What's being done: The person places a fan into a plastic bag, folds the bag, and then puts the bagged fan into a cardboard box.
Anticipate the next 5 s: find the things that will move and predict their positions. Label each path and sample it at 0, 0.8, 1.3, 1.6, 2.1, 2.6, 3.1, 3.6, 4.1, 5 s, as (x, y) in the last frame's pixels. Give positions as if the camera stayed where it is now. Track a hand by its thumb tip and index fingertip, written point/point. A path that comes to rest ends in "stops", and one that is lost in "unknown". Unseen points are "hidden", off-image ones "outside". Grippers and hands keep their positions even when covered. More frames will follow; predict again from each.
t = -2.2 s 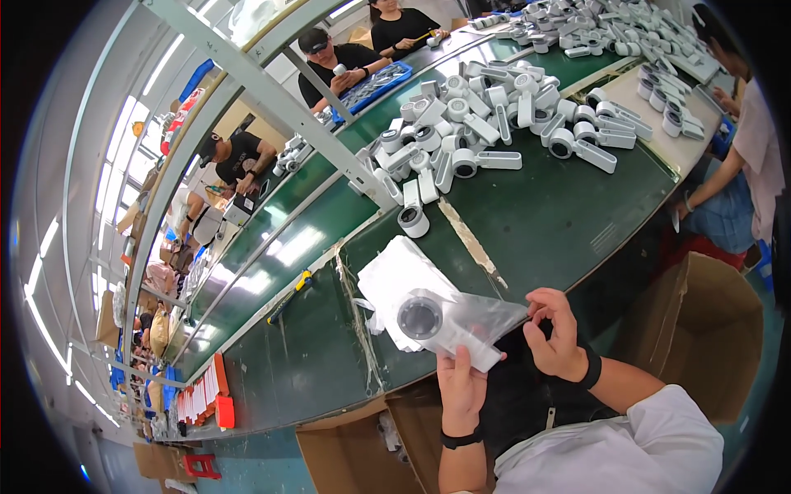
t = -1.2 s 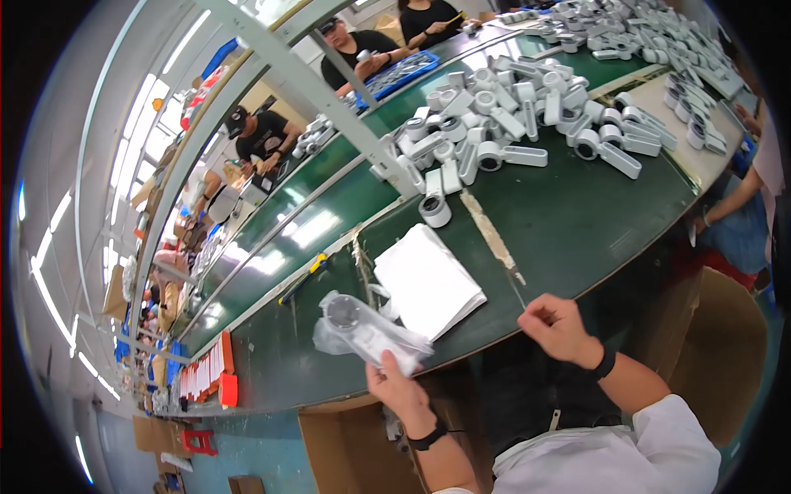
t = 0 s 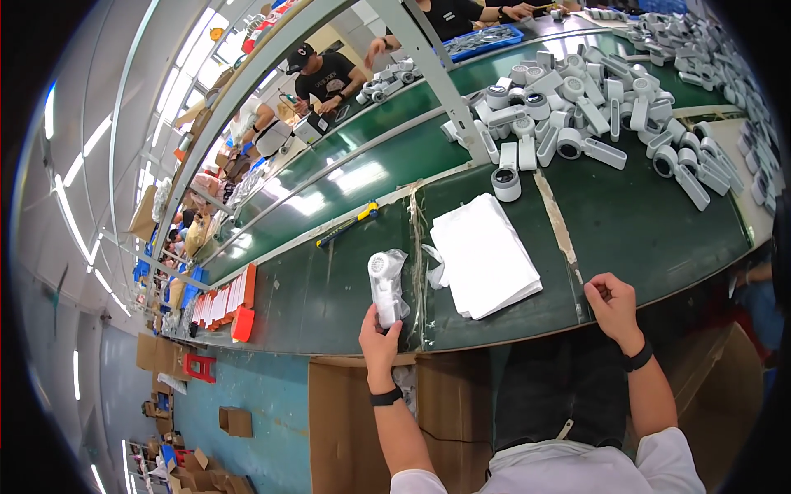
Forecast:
white handheld fan in clear plastic bag: (387, 288) (369, 294) stops
white handheld fan: (590, 148) (590, 148) (590, 148) (590, 148) (585, 166) (587, 246) (587, 248) (587, 251) (563, 344) (550, 332)
clear plastic bag: hidden hidden hidden hidden hidden hidden hidden (508, 302) (517, 279) (507, 280)
left hand: (401, 322)/(375, 303) (366, 318)/(360, 314) (429, 299)/(432, 298) (432, 300)/(436, 301) (430, 299)/(434, 300) (503, 288)/(497, 281) (494, 279)/(490, 276) (501, 283)/(498, 280) (518, 287)/(517, 285) (506, 297)/(506, 296)
right hand: (590, 285)/(591, 286) (582, 289)/(585, 288) (612, 229)/(620, 207) (602, 170)/(611, 143) (591, 182)/(590, 183) (583, 274)/(586, 255) (582, 276)/(584, 257) (583, 280)/(585, 259) (579, 363)/(564, 315) (569, 347)/(545, 309)

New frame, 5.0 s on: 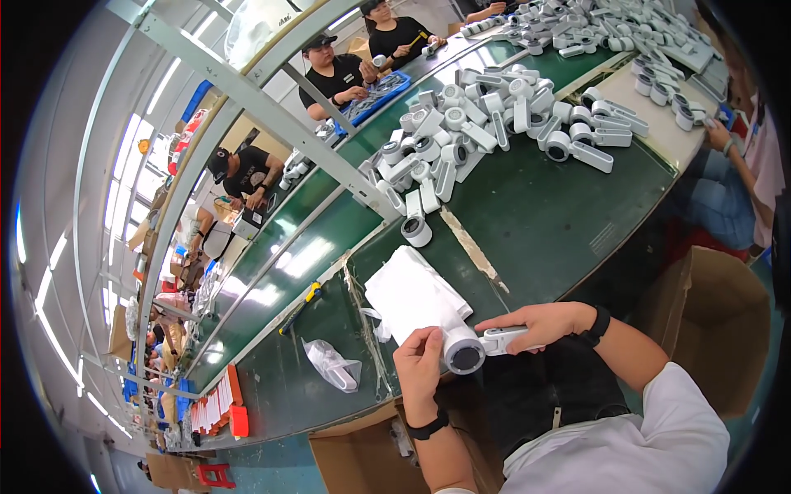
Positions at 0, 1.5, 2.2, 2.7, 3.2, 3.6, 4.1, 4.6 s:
white handheld fan: (487, 346) (470, 323) (471, 323) (474, 330) (482, 308) (474, 336) (456, 337) (437, 348)
clear plastic bag: (435, 316) (433, 291) (440, 284) (446, 285) (467, 292) (471, 326) (458, 331) (448, 342)
left hand: (439, 331)/(440, 329) (459, 333)/(452, 325) (491, 339)/(490, 331) (482, 333)/(477, 326) (509, 353)/(505, 342) (482, 338)/(468, 319) (474, 339)/(479, 324) (440, 346)/(462, 330)
right hand: (513, 352)/(480, 327) (489, 349)/(493, 292) (495, 345)/(496, 287) (495, 349)/(496, 290) (501, 336)/(503, 282) (489, 350)/(487, 304) (487, 352)/(494, 313) (495, 327)/(493, 321)

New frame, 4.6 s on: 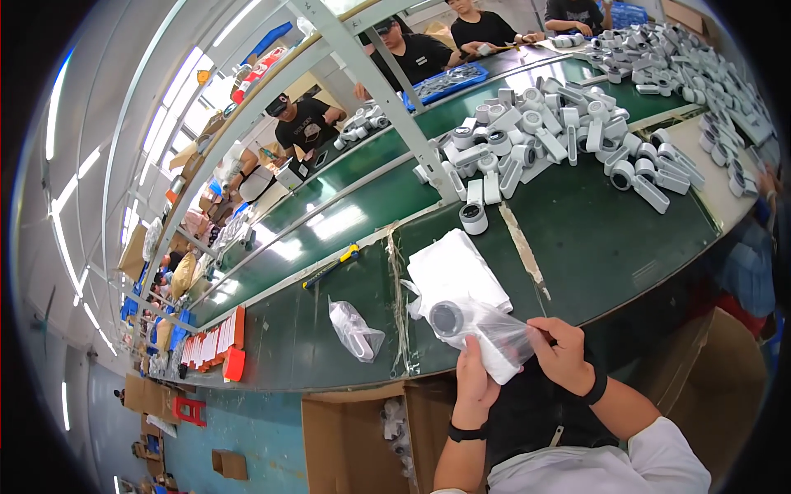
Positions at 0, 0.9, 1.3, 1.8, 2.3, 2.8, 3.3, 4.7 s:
white handheld fan: (471, 337) (461, 343) (458, 342) (379, 366) (324, 358) (329, 335) (333, 340) (333, 340)
white handheld fan: (639, 185) (639, 185) (639, 185) (639, 185) (639, 185) (639, 185) (639, 185) (546, 273)
clear plastic bag: (482, 333) (461, 338) (460, 339) (378, 364) (324, 358) (329, 332) (332, 338) (332, 338)
left hand: (473, 336)/(497, 326) (464, 340)/(465, 323) (460, 338)/(476, 328) (373, 367)/(383, 355) (330, 359)/(318, 366) (334, 335)/(316, 336) (415, 331)/(414, 333) (463, 315)/(459, 313)
right hand: (532, 330)/(531, 323) (508, 359)/(514, 328) (500, 369)/(503, 362) (522, 346)/(528, 345) (541, 309)/(543, 308) (538, 312)/(541, 312) (585, 283)/(585, 277) (557, 294)/(556, 283)

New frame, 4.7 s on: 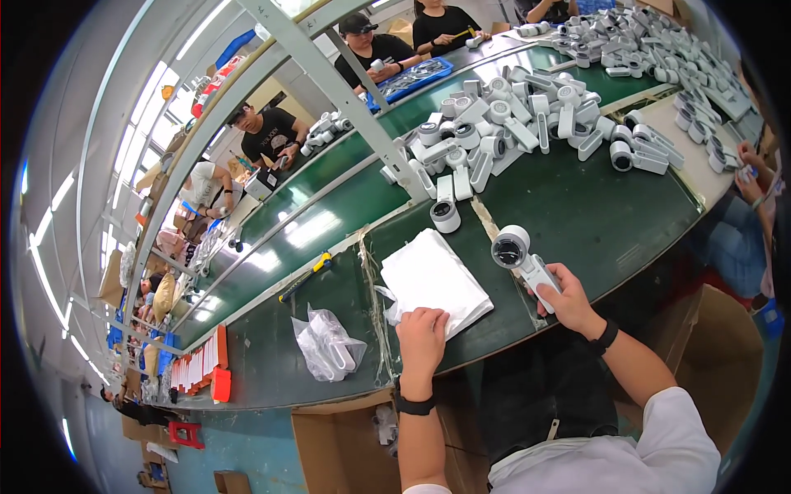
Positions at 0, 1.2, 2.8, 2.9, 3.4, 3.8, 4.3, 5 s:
white handheld fan: (526, 266) (507, 300) (521, 331) (520, 330) (516, 339) (507, 323) (515, 304) (504, 315)
clear plastic bag: hidden (450, 310) (468, 293) (461, 288) (461, 289) (476, 296) (508, 296) (498, 310)
left hand: (445, 315)/(440, 314) (483, 319)/(484, 314) (484, 315)/(482, 309) (485, 315)/(480, 309) (496, 327)/(495, 314) (496, 338)/(495, 324) (523, 360)/(520, 356) (502, 345)/(501, 317)
right hand: (540, 286)/(538, 275) (491, 328)/(493, 310) (529, 337)/(516, 312) (525, 335)/(515, 309) (526, 344)/(520, 306) (514, 329)/(510, 299) (526, 308)/(528, 277) (513, 313)/(519, 301)

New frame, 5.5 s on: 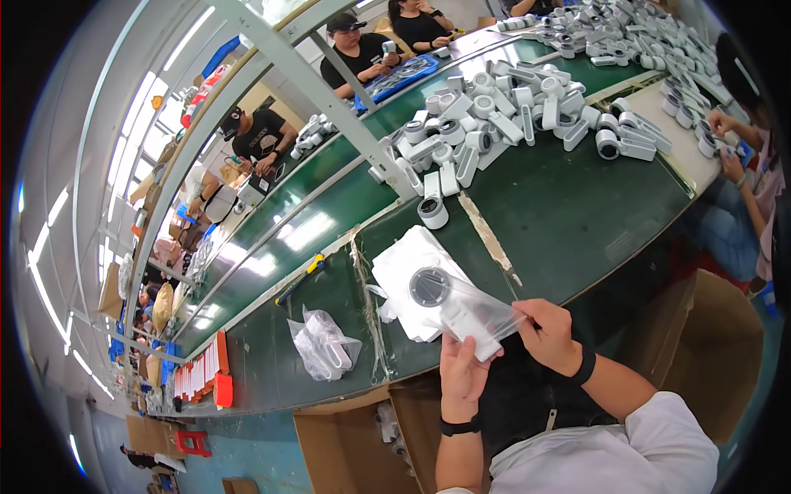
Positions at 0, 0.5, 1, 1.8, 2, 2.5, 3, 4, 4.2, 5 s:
white handheld fan: (454, 310) (310, 358) (300, 357) stops
white handheld fan: (433, 201) (433, 201) (433, 201) (433, 201) (433, 201) (433, 201) (438, 200) (516, 274) (517, 276) (506, 283)
clear plastic bag: (462, 310) (314, 354) (300, 355) stops
left hand: (469, 336)/(461, 312) (335, 381)/(318, 378) (316, 372)/(306, 375) (388, 327)/(388, 325) (398, 323)/(398, 322) (407, 320)/(407, 318) (406, 319)/(406, 318) (426, 310)/(418, 305) (440, 308)/(437, 303) (456, 314)/(443, 305)
right hand: (519, 312)/(518, 305) (528, 297)/(525, 292) (526, 289)/(525, 287) (512, 270)/(507, 250) (480, 199)/(467, 184) (463, 179)/(442, 182) (464, 183)/(438, 177) (516, 289)/(512, 266) (517, 292)/(511, 269) (492, 321)/(496, 289)

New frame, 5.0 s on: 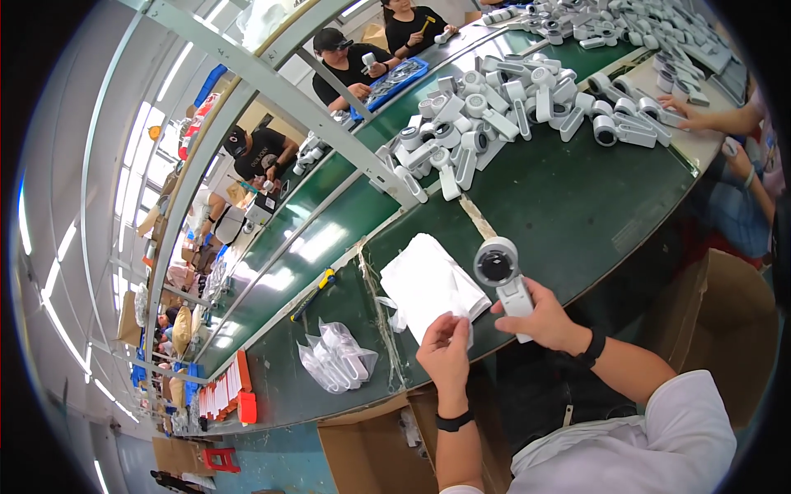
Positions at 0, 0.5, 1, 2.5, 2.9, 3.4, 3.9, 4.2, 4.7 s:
white handheld fan: (509, 287) (504, 283) (528, 294) (500, 325) (494, 333) (447, 335) (322, 387) (303, 386) (307, 367)
clear plastic bag: (445, 309) (461, 319) (477, 322) (480, 303) (488, 322) (451, 329) (322, 385) (301, 384) (306, 367)
left hand: (464, 321)/(450, 313) (441, 333)/(438, 320) (452, 318)/(454, 313) (516, 352)/(519, 341) (489, 345)/(477, 327) (472, 352)/(467, 327) (346, 405)/(337, 408) (316, 396)/(312, 404) (330, 383)/(323, 386)
right hand: (499, 325)/(502, 292) (492, 314)/(496, 292) (530, 316)/(530, 292) (506, 322)/(499, 297) (502, 329)/(497, 307) (512, 322)/(507, 315) (515, 305)/(512, 303) (512, 298)/(514, 296) (510, 309)/(510, 306)

